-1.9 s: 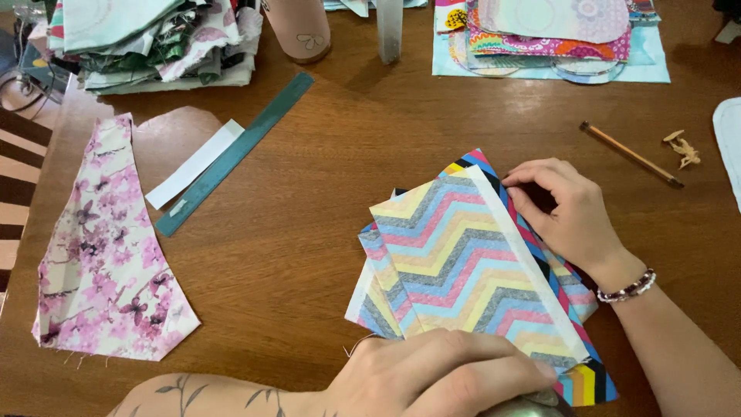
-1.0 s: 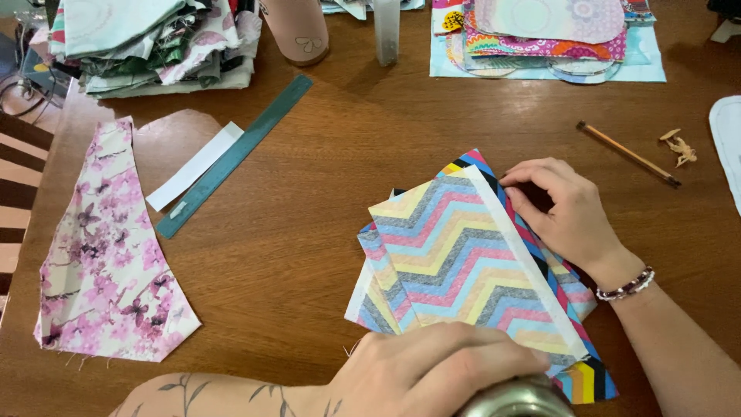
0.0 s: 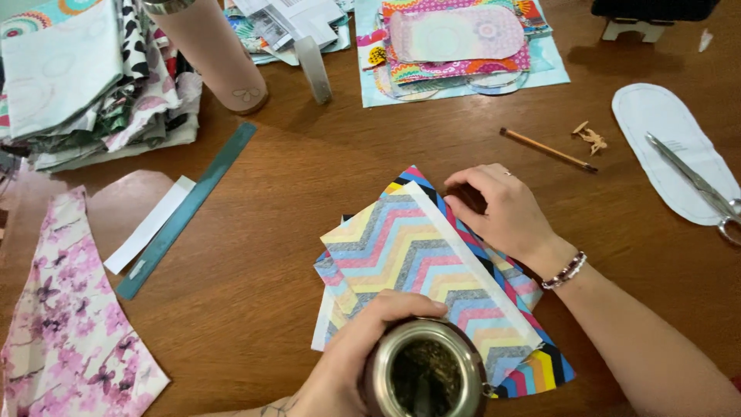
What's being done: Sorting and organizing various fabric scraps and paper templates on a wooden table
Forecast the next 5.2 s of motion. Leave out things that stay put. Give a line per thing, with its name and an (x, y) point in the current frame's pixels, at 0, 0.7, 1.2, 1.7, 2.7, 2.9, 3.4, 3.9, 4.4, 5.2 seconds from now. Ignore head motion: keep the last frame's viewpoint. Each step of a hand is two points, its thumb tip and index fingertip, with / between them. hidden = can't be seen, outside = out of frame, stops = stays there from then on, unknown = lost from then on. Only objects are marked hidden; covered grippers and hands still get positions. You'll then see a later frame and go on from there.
dark mate gourd with metal straw: (425, 371) (435, 404) (422, 408) (422, 402) (416, 398) (418, 399) (408, 403) (411, 408) stops
left hand: outside/(438, 310) outside/(457, 360) outside/(456, 374) outside/(457, 375) (406, 414)/(449, 370) (408, 414)/(450, 369) outside/(446, 370) outside/(448, 371) outside/(452, 372) outside/(453, 374)

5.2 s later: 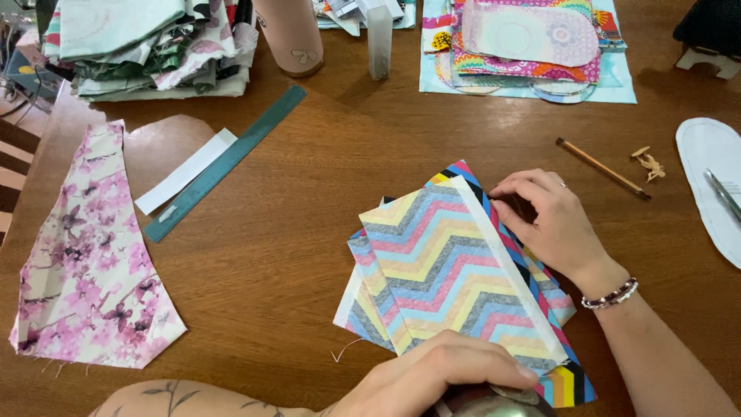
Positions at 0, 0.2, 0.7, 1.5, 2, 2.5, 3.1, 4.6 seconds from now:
dark mate gourd with metal straw: (491, 403) (491, 403) (420, 217) (335, 140) (328, 135) (329, 128) (328, 129) (333, 64)
left hand: (481, 415)/(529, 376) outside/(521, 369) (433, 277)/(412, 165) (373, 173)/(343, 109) (368, 176)/(340, 106) (366, 172)/(340, 103) (364, 166)/(333, 104) (353, 92)/(319, 37)
right hand: (498, 205)/(494, 197) (497, 204)/(493, 197) (498, 203)/(494, 194) outside outside outside outside (511, 272)/(525, 246)

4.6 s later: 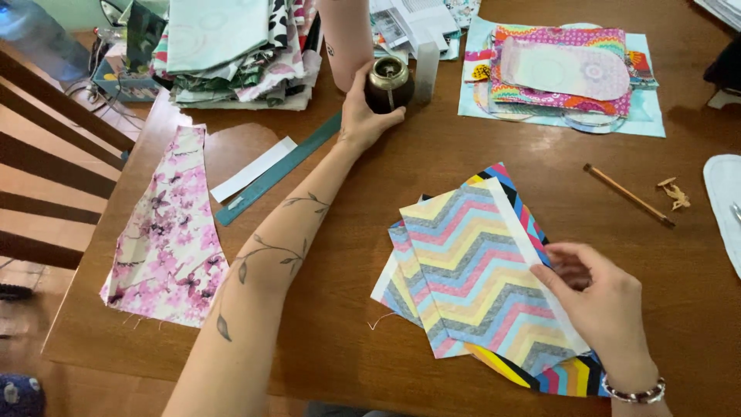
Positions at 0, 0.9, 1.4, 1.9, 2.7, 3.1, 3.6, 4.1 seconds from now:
dark mate gourd with metal straw: (389, 85) (398, 65) (410, 51) (404, 51) (405, 50) (408, 54) (426, 90) (426, 90)
small translucent plastic case: (426, 73) (444, 57) (446, 50) hidden hidden (449, 69) stops
chevron fabric scrap with white edge and curved cut: (489, 273) (489, 273) (489, 273) (489, 273) (489, 273) (489, 273) (481, 266) (497, 257)
left hand: (401, 108)/(377, 63) (415, 95)/(382, 47) (423, 79)/(386, 31) (417, 80)/(391, 33) (415, 80)/(379, 32) (414, 95)/(375, 48) (446, 223)/(448, 187) (445, 208)/(444, 202)
right hand: (533, 271)/(546, 250) (433, 84)/(444, 49) (433, 78)/(457, 33) (413, 38)/(416, 10) (412, 60)/(416, 13) (534, 251)/(546, 214) (530, 334)/(574, 301) (540, 326)/(578, 306)

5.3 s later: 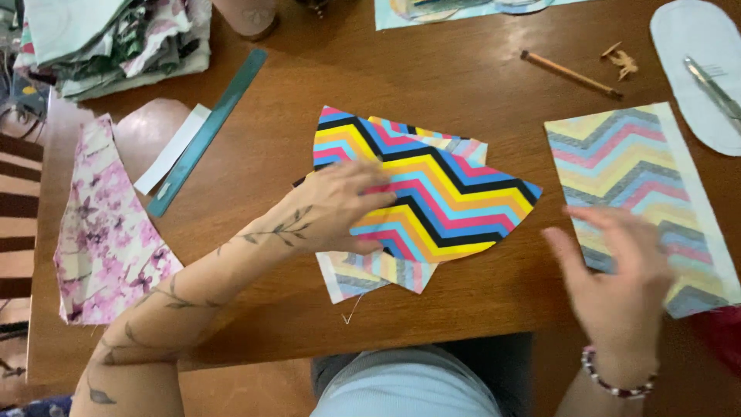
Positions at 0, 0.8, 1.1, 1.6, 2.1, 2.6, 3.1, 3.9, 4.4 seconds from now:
round chevron fabric piece: (423, 191) (515, 69) (464, 145) (479, 205) (601, 228) (536, 207) (545, 224) stops
small folded chevron fabric scrap: (405, 269) (405, 269) (405, 269) (405, 269) (399, 221) (375, 161) (389, 99) (437, 53) hidden
bunch of large chevron fabric scraps: (351, 280) (351, 280) (351, 280) (351, 280) (351, 280) (351, 280) (351, 280) (460, 205) (464, 107)
left hand: (379, 251)/(392, 193) (430, 59)/(426, 73) (453, 142)/(463, 143) (474, 231)/(485, 220) (378, 285)/(415, 211) (321, 180)/(339, 156) (327, 79)/(333, 74) (408, 49)/(413, 34) (387, 46)/(400, 33)
right hand: (556, 230)/(577, 214) (486, 258)/(524, 224) (488, 250)/(529, 201) (484, 253)/(532, 193) (652, 229)/(700, 182) (576, 213)/(613, 183) (429, 242)/(481, 185) (551, 191)/(554, 184) (542, 101)/(547, 84)

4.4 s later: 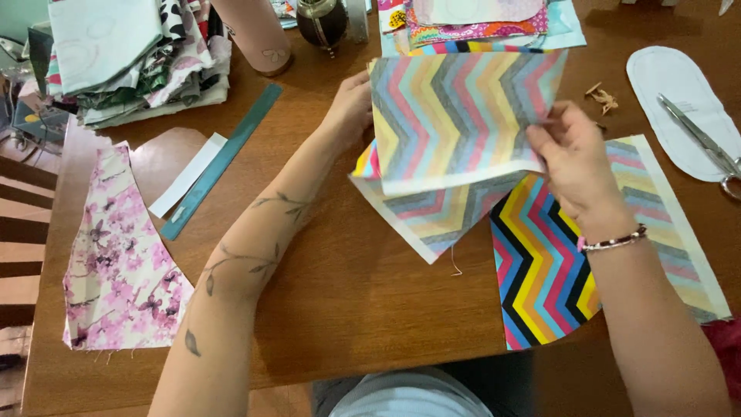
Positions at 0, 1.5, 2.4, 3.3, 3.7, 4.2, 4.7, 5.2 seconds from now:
round chevron fabric piece: (544, 264) (544, 264) (544, 264) (544, 264) (544, 264) (544, 264) (578, 225) (569, 246)
bunch of large chevron fabric scraps: (461, 137) (427, 182) (441, 190) (447, 101) (437, 109) stops
left hand: (390, 83)/(402, 73) (393, 139)/(401, 125) (392, 152)/(380, 147) (382, 109)/(380, 93) (370, 107)/(354, 56) (424, 167)/(428, 122) (425, 165)/(429, 123) (435, 159)/(435, 136)
right hand: (530, 132)/(534, 117) (484, 187)/(507, 160) (513, 186)/(521, 190) (565, 131)/(576, 131) (552, 142)/(560, 144) (559, 199)/(603, 170) (579, 183)/(592, 176) (539, 202)/(501, 190)

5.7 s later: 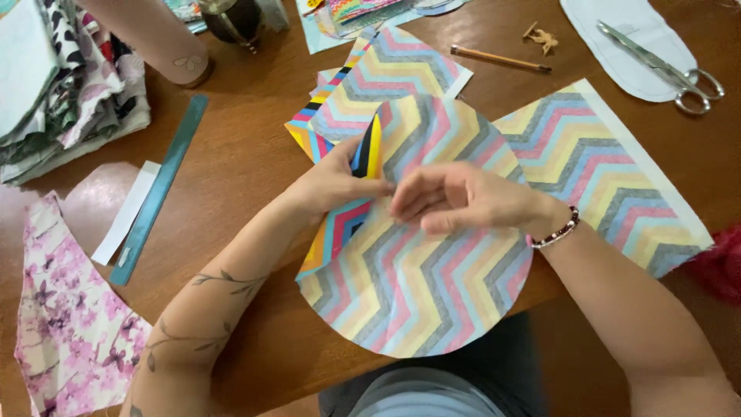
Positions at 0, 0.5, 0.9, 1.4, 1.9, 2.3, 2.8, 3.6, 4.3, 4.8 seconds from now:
chevron fabric scrap with white edge and curved cut: (602, 180) (602, 180) (633, 160) (625, 116) (616, 125) stops
round chevron fabric piece: (417, 232) (393, 260) (407, 255) stops
small folded chevron fabric scrap: (325, 81) (325, 81) (325, 81) (325, 81) (325, 81) (325, 81) (325, 81) (325, 81) (325, 81) (375, 99)
bunch of large chevron fabric scraps: (382, 79) (382, 79) (382, 79) (382, 79) (382, 79) (371, 98) (374, 79) (383, 71) (404, 45) (524, 25)
left hand: (393, 191)/(391, 156) (411, 202)/(441, 160) (461, 312)/(497, 245) (461, 329)/(505, 264) (459, 335)/(503, 268) (454, 324)/(497, 262) (445, 318)/(484, 252) (331, 93)/(331, 83) (320, 88)/(327, 86) (348, 111)/(346, 92)
right hand: (421, 230)/(393, 204) (539, 160)/(556, 134) (559, 171)/(577, 131) (558, 136)/(571, 96) (409, 107)/(447, 48) (390, 112)/(428, 79) (392, 60)/(416, 50) (414, 47)/(417, 35) (475, 6)/outside outside

